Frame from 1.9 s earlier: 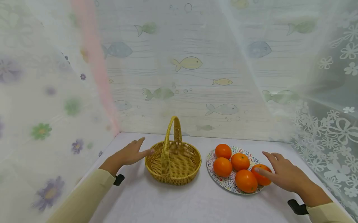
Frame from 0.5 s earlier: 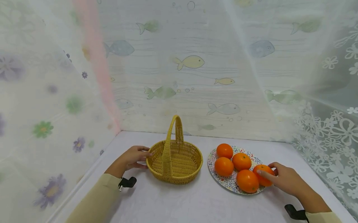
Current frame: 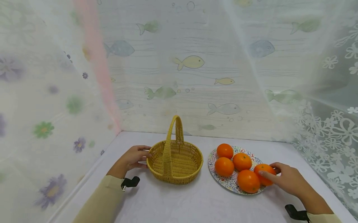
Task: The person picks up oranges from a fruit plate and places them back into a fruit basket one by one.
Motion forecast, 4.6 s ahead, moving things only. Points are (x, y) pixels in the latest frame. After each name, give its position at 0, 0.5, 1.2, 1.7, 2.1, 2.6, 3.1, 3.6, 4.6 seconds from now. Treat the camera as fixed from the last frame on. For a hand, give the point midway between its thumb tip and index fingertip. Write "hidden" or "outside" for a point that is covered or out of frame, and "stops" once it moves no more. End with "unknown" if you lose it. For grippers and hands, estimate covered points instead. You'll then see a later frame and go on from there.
orange: (264, 174) (266, 169) (257, 156) (246, 146) (230, 143) (216, 138) (203, 144) (196, 149) (185, 163)
right hand: (264, 170) (266, 164) (255, 152) (244, 141) (230, 139) (214, 131) (201, 140) (193, 146) (182, 160)

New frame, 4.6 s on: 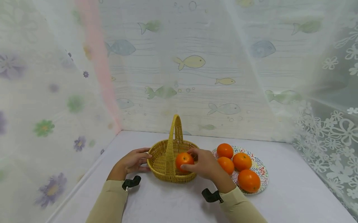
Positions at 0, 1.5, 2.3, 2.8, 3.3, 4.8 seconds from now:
right hand: (182, 160) (183, 162) (192, 153) (204, 146) (218, 144) (235, 154)

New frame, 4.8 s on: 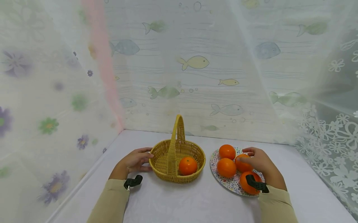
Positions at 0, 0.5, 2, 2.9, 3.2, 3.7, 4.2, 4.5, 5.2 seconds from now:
orange: (244, 163) (244, 163) (245, 158) (241, 153) (239, 150) (229, 146) (221, 142) (216, 142) (203, 146)
right hand: (238, 155) (238, 158) (242, 154) (237, 149) (234, 146) (225, 142) (218, 138) (212, 139) (200, 143)

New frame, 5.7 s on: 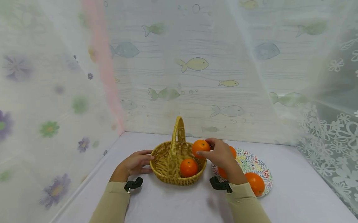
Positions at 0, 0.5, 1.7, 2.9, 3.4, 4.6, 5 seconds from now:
orange: (189, 168) (189, 168) (182, 168) (178, 168) stops
orange: (201, 149) (199, 151) (195, 155) (194, 160) stops
right hand: (199, 146) (196, 148) (193, 153) (192, 156) (192, 157) (194, 155) (199, 151)

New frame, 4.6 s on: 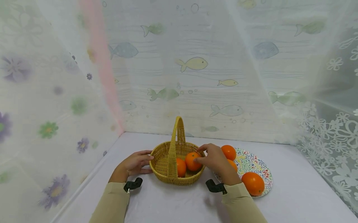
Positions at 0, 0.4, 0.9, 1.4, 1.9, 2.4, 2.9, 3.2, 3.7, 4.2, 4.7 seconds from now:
right hand: (194, 155) (198, 151) (204, 148) (213, 144) (220, 144) (223, 146) (226, 149) (227, 149) (228, 149) (228, 147) (227, 144)

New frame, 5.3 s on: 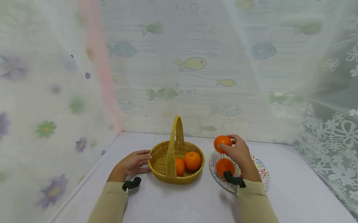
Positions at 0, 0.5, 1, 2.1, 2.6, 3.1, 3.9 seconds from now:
orange: (176, 167) (176, 167) (176, 167) (176, 167) (172, 167) (168, 166) (165, 165)
orange: (192, 161) (192, 161) (192, 161) (192, 161) (187, 159) (182, 157) (182, 153)
orange: (223, 144) (219, 143) (215, 142) (203, 151) (199, 154) (196, 156) (188, 163)
right hand: (221, 140) (218, 140) (214, 141) (203, 150) (200, 154) (196, 155) (187, 161)

